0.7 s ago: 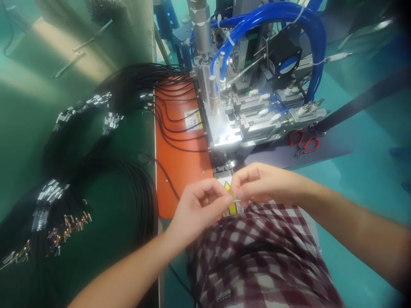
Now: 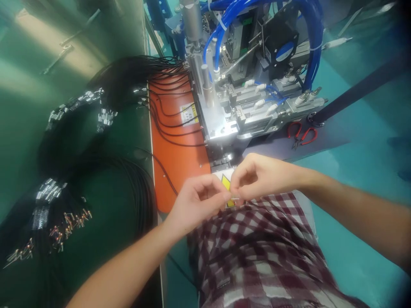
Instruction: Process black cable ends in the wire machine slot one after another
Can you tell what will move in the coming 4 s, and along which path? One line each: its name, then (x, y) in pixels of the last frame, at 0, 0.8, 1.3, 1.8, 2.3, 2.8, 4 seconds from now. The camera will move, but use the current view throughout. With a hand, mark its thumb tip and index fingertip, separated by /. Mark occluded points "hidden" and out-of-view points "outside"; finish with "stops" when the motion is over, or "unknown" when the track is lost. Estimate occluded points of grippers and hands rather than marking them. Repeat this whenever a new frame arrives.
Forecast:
black cable end with thin coloured wires: (231, 197) (227, 185) (219, 176) (218, 174) (218, 175) (217, 175) (224, 171)
left hand: (234, 194)/(226, 203) (230, 187)/(224, 191) (219, 175)/(214, 184) (218, 175)/(213, 185) (216, 175)/(212, 183) (215, 174)/(212, 184) (225, 176)/(222, 184)
right hand: (237, 196)/(237, 207) (235, 183)/(235, 188) (222, 177)/(226, 184) (221, 177)/(222, 181) (222, 173)/(223, 179) (219, 175)/(222, 180) (224, 169)/(226, 176)

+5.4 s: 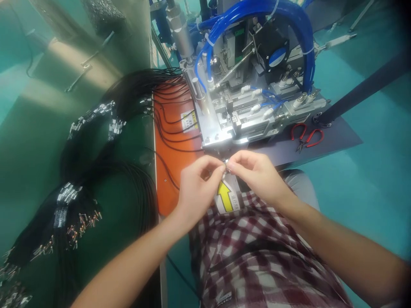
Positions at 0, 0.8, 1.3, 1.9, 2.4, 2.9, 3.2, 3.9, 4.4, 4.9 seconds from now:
left hand: (225, 168)/(226, 172) (223, 168)/(222, 168) (217, 166)/(223, 166) (216, 167)/(225, 164) (214, 168)/(223, 163) stops
right hand: (226, 164)/(231, 171) (224, 165)/(228, 171) (226, 158)/(233, 166) (228, 158)/(233, 166) (226, 158)/(233, 166) (226, 157)/(232, 165) (226, 157)/(232, 165) (226, 156)/(233, 164) (227, 156)/(234, 166) (229, 159)/(233, 166)

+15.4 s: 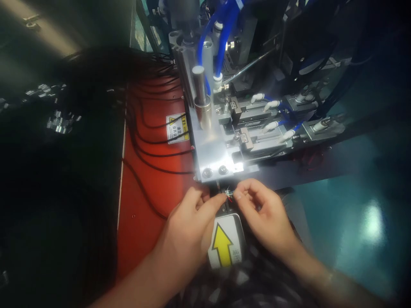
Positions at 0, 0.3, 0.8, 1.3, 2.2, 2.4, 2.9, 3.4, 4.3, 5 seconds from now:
right hand: (236, 191)/(237, 200) (236, 192)/(237, 200) (237, 193)/(237, 201) (238, 193)/(238, 201) (243, 189)/(243, 197) (242, 195)/(242, 200) (238, 201)/(237, 207) (240, 196)/(239, 204) stops

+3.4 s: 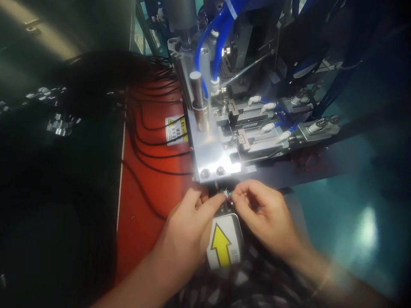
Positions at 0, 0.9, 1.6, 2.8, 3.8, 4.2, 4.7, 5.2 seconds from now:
left hand: (209, 211)/(224, 199) (209, 213)/(224, 196) (213, 214)/(225, 196) (206, 212)/(220, 200) (205, 209)/(220, 201) (207, 213)/(221, 200) (203, 209)/(217, 199) (202, 204)/(216, 203)
right hand: (238, 196)/(237, 204) (238, 195)/(238, 205) (237, 194)/(238, 203) (236, 200)/(234, 206) (230, 189)/(230, 197) (229, 188)/(235, 197) (232, 188)/(236, 204) (232, 188)/(233, 200)

